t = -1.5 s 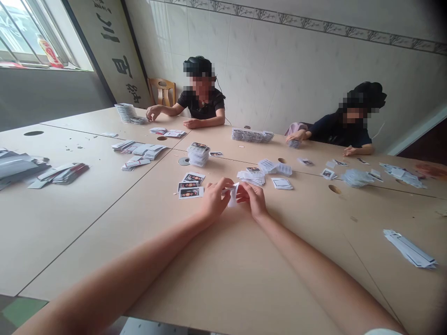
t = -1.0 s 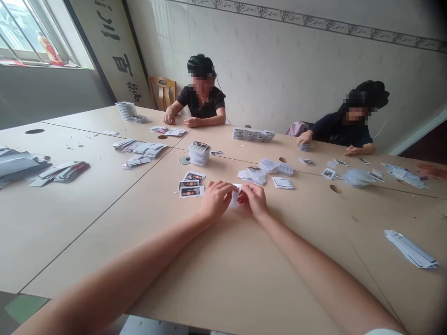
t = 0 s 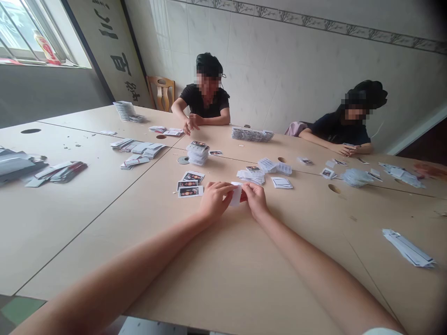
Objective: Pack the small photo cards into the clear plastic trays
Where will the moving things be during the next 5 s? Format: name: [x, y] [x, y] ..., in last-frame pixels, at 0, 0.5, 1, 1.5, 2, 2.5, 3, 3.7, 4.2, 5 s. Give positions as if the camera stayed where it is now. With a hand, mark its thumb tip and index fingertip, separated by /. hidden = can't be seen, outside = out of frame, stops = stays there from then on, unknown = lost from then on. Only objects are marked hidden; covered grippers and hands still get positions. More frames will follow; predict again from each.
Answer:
left hand: [231, 190]/[238, 189] [230, 190]/[238, 187] [230, 189]/[237, 186] [229, 188]/[237, 185] [228, 188]/[236, 184] [229, 188]/[236, 184] [228, 188]/[234, 183] [227, 187]/[232, 182] stops

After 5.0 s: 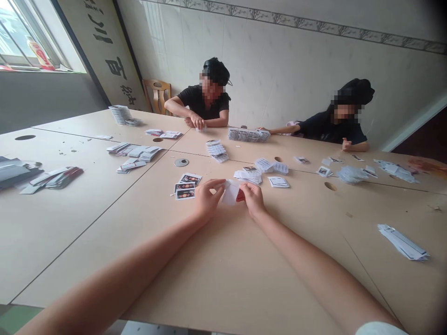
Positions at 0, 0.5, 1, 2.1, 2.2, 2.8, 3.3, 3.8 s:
small photo sticker: [227, 184] [227, 184] [226, 184] [225, 184] [225, 184] [221, 182] stops
white backing paper: [231, 192] [231, 192] [231, 192] [232, 193] [232, 193] [234, 187] [259, 175] [250, 176]
right hand: [240, 185]/[239, 191] [241, 185]/[240, 191] [241, 185]/[240, 192] [241, 185]/[242, 192] [241, 185]/[242, 192] [244, 183]/[244, 189] [263, 178]/[269, 177] [252, 183]/[251, 180]

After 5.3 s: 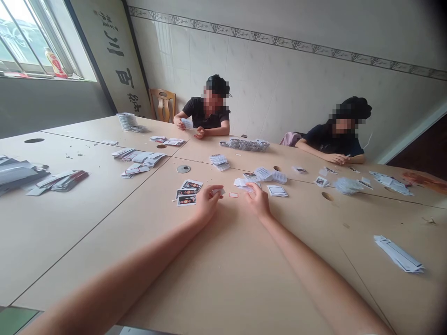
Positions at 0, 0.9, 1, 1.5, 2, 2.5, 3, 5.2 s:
small photo sticker: [219, 192] [230, 196] [231, 196] [225, 196] stops
photo card with white border: [249, 175] [249, 175] [249, 175] [249, 175] [242, 176] [235, 178] [231, 175] [224, 165]
left hand: [220, 192]/[223, 188] [229, 196]/[234, 194] [229, 197]/[234, 194] [225, 197]/[231, 193] [221, 198]/[228, 193] stops
right hand: [247, 192]/[245, 184] [237, 195]/[238, 190] [238, 195]/[239, 190] [242, 189]/[240, 189] [242, 180]/[243, 175] [236, 178]/[238, 171] [230, 178]/[236, 166] unknown

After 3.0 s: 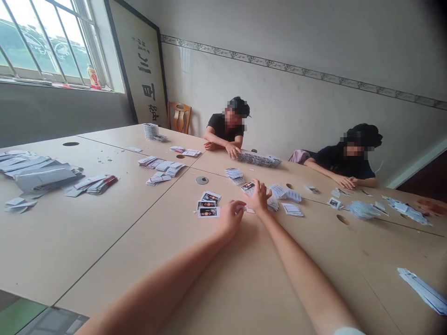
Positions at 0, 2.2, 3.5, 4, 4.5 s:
small photo sticker: [240, 208] [241, 209] [251, 208] [256, 205] [266, 199]
photo card with white border: [249, 188] [240, 178] stops
left hand: [239, 210]/[246, 205] [239, 212]/[247, 208] [252, 209]/[248, 201] [249, 205]/[248, 202] [245, 186]/[244, 178]

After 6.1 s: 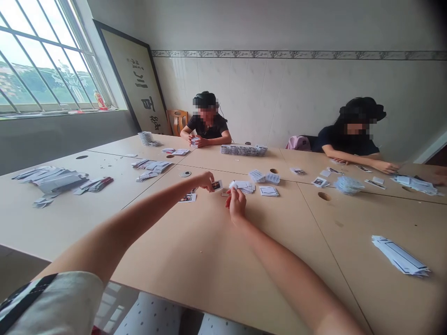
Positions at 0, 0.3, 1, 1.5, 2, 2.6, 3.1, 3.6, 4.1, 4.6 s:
small photo sticker: [232, 185] [230, 187] [229, 188] [229, 188] [228, 188] [227, 188] [228, 188] [227, 190] [221, 194] [219, 194]
photo card with white border: [216, 185] [193, 182] [193, 187] [193, 187] hidden hidden hidden hidden hidden hidden
photo card with white border: [189, 198] [189, 198] [189, 199] [185, 193] [189, 187] stops
left hand: [213, 191]/[213, 182] [192, 187]/[193, 180] [184, 205]/[185, 197] [178, 199]/[183, 190] [184, 190]/[187, 187] [194, 184]/[196, 179] [198, 188]/[199, 179] [222, 197]/[227, 194] [220, 199]/[224, 198] [217, 197]/[217, 201]
right hand: [233, 187]/[228, 194] [230, 189]/[227, 194] [230, 190]/[226, 195] [229, 190]/[226, 195] [228, 190]/[225, 195] [227, 190]/[224, 195] [228, 190]/[225, 195] [226, 191]/[227, 194] [219, 195]/[221, 195] [218, 200]/[216, 195]

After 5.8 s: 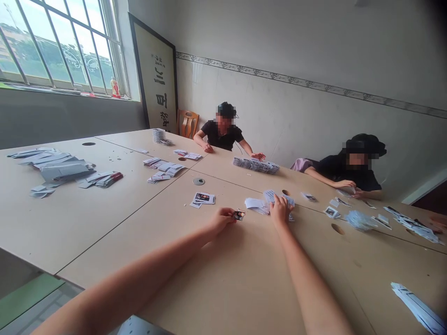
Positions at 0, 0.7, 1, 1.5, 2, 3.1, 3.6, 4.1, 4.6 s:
small photo sticker: [238, 215] [236, 199] [226, 189] [249, 215] [251, 218] [263, 201] [262, 201] [262, 203] [261, 205]
clear plastic tray: [279, 198] [283, 202] [260, 210] [242, 234] [243, 232] [244, 222] stops
left hand: [238, 220]/[237, 220] [238, 215]/[232, 201] [240, 212]/[223, 194] [242, 226]/[248, 214] [235, 226]/[248, 215] [248, 223]/[248, 218] [245, 227]/[250, 221] [240, 224]/[250, 218] [237, 225]/[245, 220]
right hand: [274, 203]/[272, 195] [295, 197]/[289, 196] [270, 201]/[265, 204] [267, 213]/[262, 213] [255, 216]/[253, 218] [254, 216]/[267, 203] [257, 215]/[264, 202] [251, 218]/[265, 203] [250, 218]/[262, 205]

